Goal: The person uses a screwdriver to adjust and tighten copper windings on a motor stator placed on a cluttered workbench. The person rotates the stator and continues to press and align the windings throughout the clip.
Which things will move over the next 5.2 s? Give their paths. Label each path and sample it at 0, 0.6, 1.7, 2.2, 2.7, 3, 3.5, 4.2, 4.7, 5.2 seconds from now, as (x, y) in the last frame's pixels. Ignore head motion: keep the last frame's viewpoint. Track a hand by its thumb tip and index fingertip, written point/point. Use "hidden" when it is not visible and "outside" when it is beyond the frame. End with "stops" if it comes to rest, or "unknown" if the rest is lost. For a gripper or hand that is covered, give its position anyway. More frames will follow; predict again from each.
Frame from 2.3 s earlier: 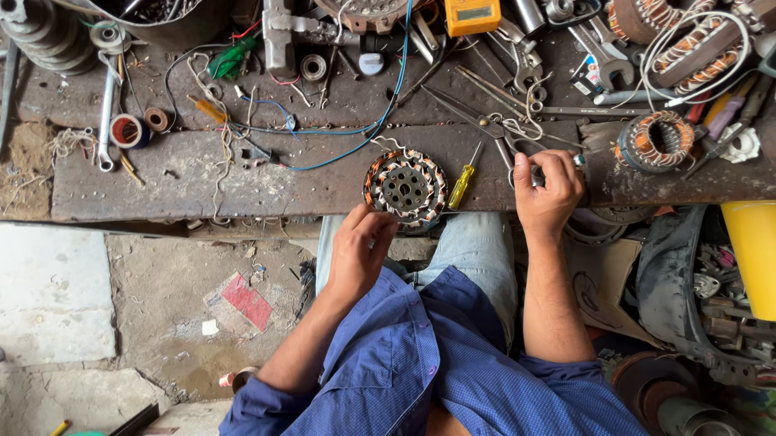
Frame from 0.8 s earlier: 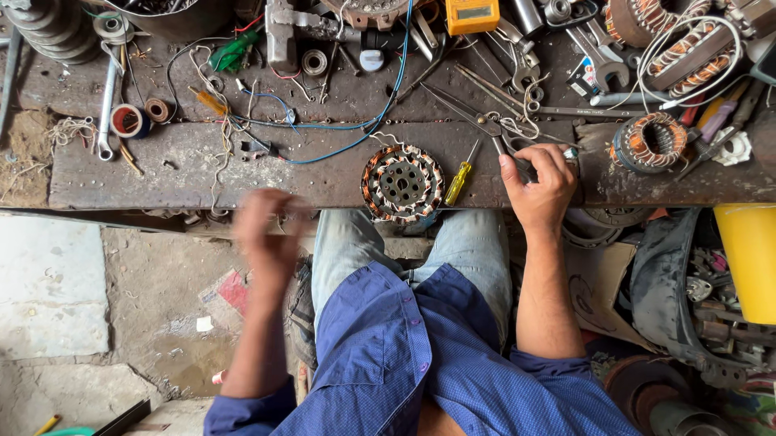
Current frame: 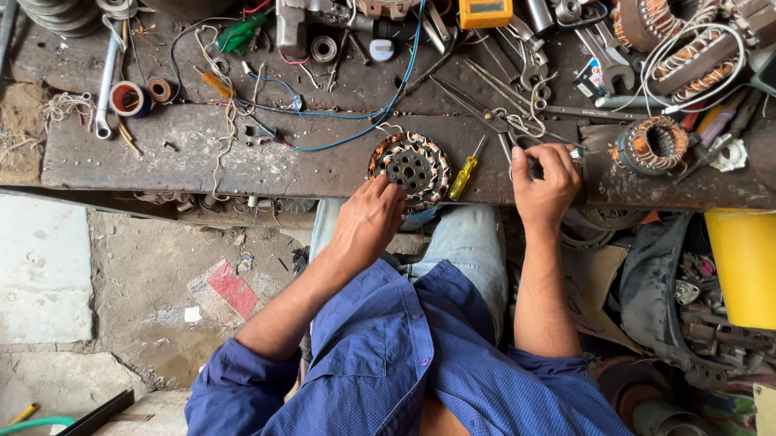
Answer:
round flat motor stator with copper windings and white ties: (409, 172) (408, 171) (402, 165) (403, 168) (407, 158) (406, 159) (409, 166) (399, 163) stops
large metal scissors: (498, 124) (498, 124) (498, 124) (498, 124) (493, 127) (495, 129) (517, 177) (454, 239) (498, 199) (520, 151)
left hand: (401, 203)/(397, 197) (396, 209)/(390, 204) (392, 199)/(388, 195) (395, 203)/(390, 197) (394, 205)/(393, 209) (392, 209)/(393, 212) (400, 211)/(402, 201) (394, 203)/(388, 196) (392, 188)/(387, 185) (399, 198)/(394, 191)
right hand: (515, 148)/(527, 155) (519, 147)/(527, 156) (513, 142)/(523, 154) (500, 151)/(513, 156) (506, 180)/(516, 159) (526, 163)/(535, 158) (499, 238)/(510, 237) (480, 306)/(482, 290) (509, 240)/(509, 247) (503, 187)/(520, 182)

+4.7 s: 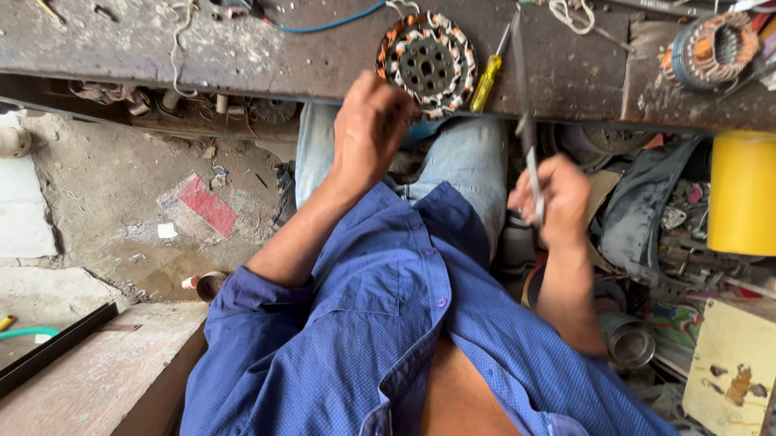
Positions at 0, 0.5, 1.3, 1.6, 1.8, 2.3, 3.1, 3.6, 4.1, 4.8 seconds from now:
round flat motor stator with copper windings and white ties: (426, 65) (428, 71) (428, 69) (426, 64) (425, 67) (424, 71) (423, 67) (435, 67) (436, 49) (436, 46)
large metal scissors: (527, 127) (561, 68) (570, 67) (569, 64) (567, 66) (568, 75) (567, 69) (580, 60) (570, 43) (570, 43)
left hand: (410, 108)/(404, 104) (418, 121)/(412, 111) (417, 117)/(409, 111) (410, 113)/(406, 108) (410, 120)/(404, 112) (408, 123)/(403, 116) (412, 113)/(405, 107) (414, 126)/(418, 70) (435, 105)/(419, 56) (382, 28)/(361, 38)
right hand: (533, 175)/(532, 183) (534, 113)/(554, 108) (529, 116)/(548, 117) (527, 114)/(547, 117) (525, 116)/(545, 118) (524, 116)/(544, 118) (539, 119)/(559, 109) (584, 90)/(606, 82) (488, 96)/(495, 92) (461, 103)/(481, 88)

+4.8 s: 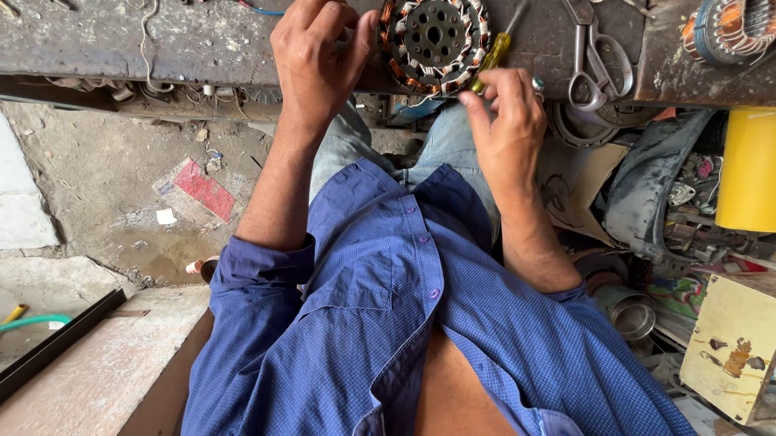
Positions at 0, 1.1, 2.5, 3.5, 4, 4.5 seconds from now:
yellow-handled screwdriver: (498, 47) (533, 95) (460, 112) (469, 83) (475, 99) (467, 90)
left hand: (373, 16)/(350, 28) (371, 19)/(348, 29) (361, 15)/(350, 17) (393, 31)/(374, 13) unknown
right hand: (462, 96)/(484, 80) (546, 134)/(534, 104) (457, 129)/(463, 106) (460, 86)/(460, 72) (466, 104)/(464, 84) (459, 96)/(460, 81)

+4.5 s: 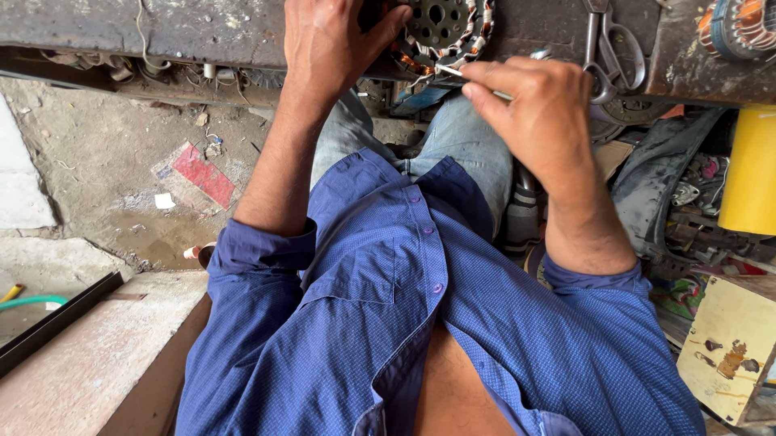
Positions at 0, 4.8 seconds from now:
round flat motor stator with copper windings and white ties: (435, 18) (425, 34)
yellow-handled screwdriver: (475, 80) (457, 101)
right hand: (467, 87)/(468, 71) (437, 97)/(441, 93)

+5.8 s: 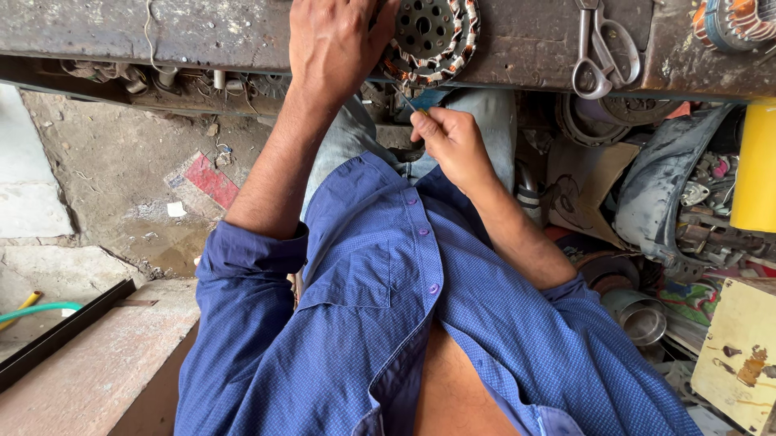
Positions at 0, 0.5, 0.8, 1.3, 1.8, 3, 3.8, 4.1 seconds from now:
yellow-handled screwdriver: (418, 114) (450, 105) (453, 103) (420, 121) (440, 116) (436, 158) (445, 116) (453, 119)
left hand: (391, 1)/outside (394, 3)/outside (394, 5)/outside (406, 19)/(389, 4) (402, 10)/outside (421, 164)/(425, 152) (409, 93)/(401, 50) (407, 89)/(398, 49)
right hand: (417, 116)/(419, 142) (436, 109)/(449, 113) (437, 104)/(451, 110) (406, 127)/(410, 130) (426, 121)/(434, 118) (426, 159)/(434, 159) (443, 123)/(449, 101) (451, 123)/(459, 101)

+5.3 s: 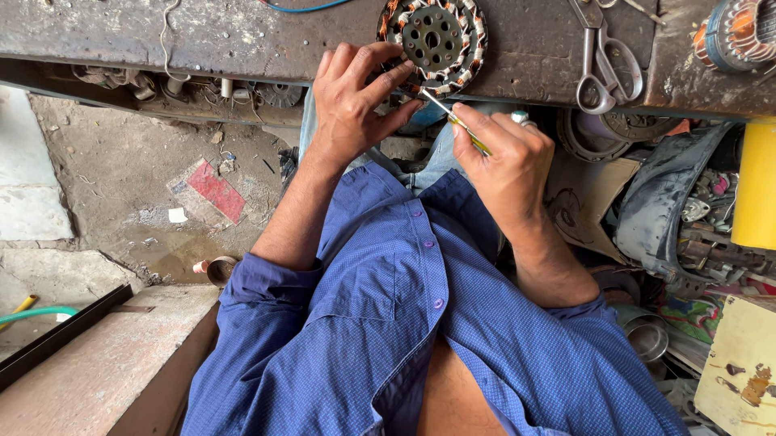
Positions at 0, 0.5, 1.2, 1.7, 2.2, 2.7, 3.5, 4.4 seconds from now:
round flat motor stator with copper windings and white ties: (432, 40) (431, 39) (423, 37) (423, 44) (424, 64) (420, 68) (444, 51) (452, 59)
yellow-handled screwdriver: (457, 121) (471, 108) (545, 37) (521, 48) (504, 71) (501, 68) (531, 47) (528, 47)
left hand: (416, 103)/(411, 63) (416, 104)/(412, 64) (408, 97)/(406, 90) (405, 104)/(400, 100) (409, 128)/(404, 119) (407, 135)/(401, 116) (420, 98)/(415, 87) (375, 31)/(351, 37)
right hand: (459, 129)/(461, 106) (466, 115)/(468, 93) (545, 47)/(551, 21) (518, 51)/(524, 31) (502, 74)/(511, 54) (498, 71)/(508, 51) (533, 52)/(548, 30) (519, 54)/(537, 46)

